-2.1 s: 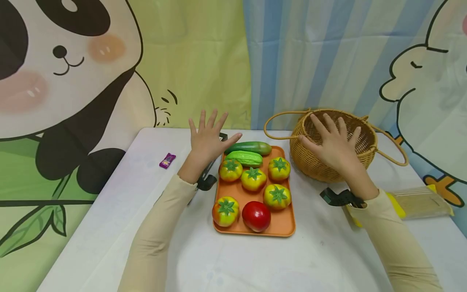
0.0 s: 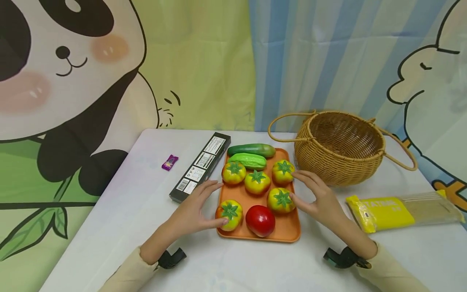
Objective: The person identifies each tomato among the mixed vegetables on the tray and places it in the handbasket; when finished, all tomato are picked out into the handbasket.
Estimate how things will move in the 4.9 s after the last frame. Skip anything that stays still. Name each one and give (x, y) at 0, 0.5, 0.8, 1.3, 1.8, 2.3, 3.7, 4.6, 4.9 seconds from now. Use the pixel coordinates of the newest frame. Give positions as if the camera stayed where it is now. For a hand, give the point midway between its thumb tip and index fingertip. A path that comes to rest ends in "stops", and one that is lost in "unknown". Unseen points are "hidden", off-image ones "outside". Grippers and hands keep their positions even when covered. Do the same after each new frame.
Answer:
yellow-red tomato with green stem: (281, 200) (281, 200) (281, 201) (281, 200) (282, 200) (283, 198) (301, 170) (329, 153) (336, 148)
left hand: (223, 203) (224, 217) (221, 215) unknown
right hand: (290, 185) (285, 194) (281, 198) (280, 200) (280, 200) (282, 198) (301, 171) (331, 152) (339, 147)

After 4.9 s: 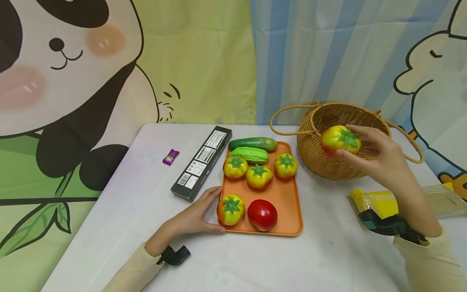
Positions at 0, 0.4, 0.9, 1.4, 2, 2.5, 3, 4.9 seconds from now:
yellow-red tomato with green stem: (340, 142) (348, 137) (349, 133) (348, 133) (343, 136) (337, 135) hidden hidden
right hand: (343, 140) (350, 135) (351, 130) (351, 130) (343, 133) (338, 133) (336, 135) (332, 139)

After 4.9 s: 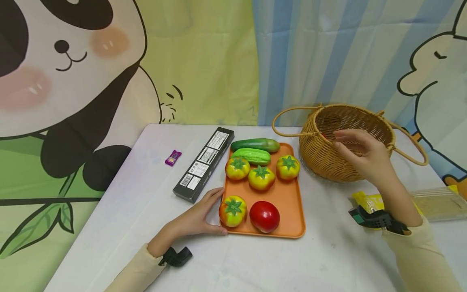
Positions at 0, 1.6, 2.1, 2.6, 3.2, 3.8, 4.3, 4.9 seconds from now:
yellow-red tomato with green stem: (288, 167) (288, 167) (288, 167) (288, 169) (289, 169) (291, 167) (292, 166) (298, 162)
right hand: (335, 140) (292, 165) (285, 168) (283, 170) (284, 170) (286, 167) (287, 167) (292, 163)

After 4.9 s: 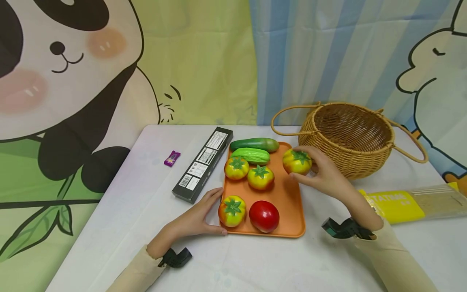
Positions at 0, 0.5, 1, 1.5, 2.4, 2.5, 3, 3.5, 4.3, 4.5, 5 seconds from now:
yellow-red tomato with green stem: (297, 161) (310, 154) (321, 147) (335, 142) (351, 132) (352, 132) (354, 132) (349, 134) (352, 138) (353, 139) (355, 142)
right hand: (292, 163) (305, 156) (316, 150) (331, 142) (351, 130) (352, 129) (353, 127) (347, 129) (341, 129) (340, 131) (344, 135)

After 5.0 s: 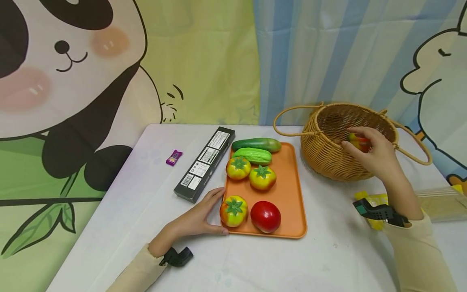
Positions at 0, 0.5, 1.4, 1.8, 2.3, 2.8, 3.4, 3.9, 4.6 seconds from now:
yellow-red tomato with green stem: (358, 143) (335, 134) stops
right hand: (346, 136) (347, 137) (332, 147) (318, 157) (301, 167) (285, 183) (273, 202) (262, 210) (260, 220)

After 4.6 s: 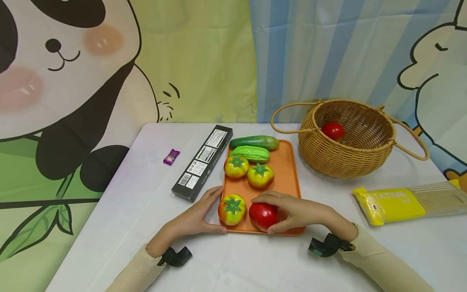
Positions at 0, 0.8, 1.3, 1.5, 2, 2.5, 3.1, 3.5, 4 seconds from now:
glossy red tomato: (263, 215) (267, 213) (271, 208) (273, 203) (283, 192) (294, 180) (309, 165) (322, 154) (339, 141)
right hand: (259, 218) (262, 216) (266, 210) (268, 206) (278, 195) (290, 183) (307, 169) (322, 157) (338, 144)

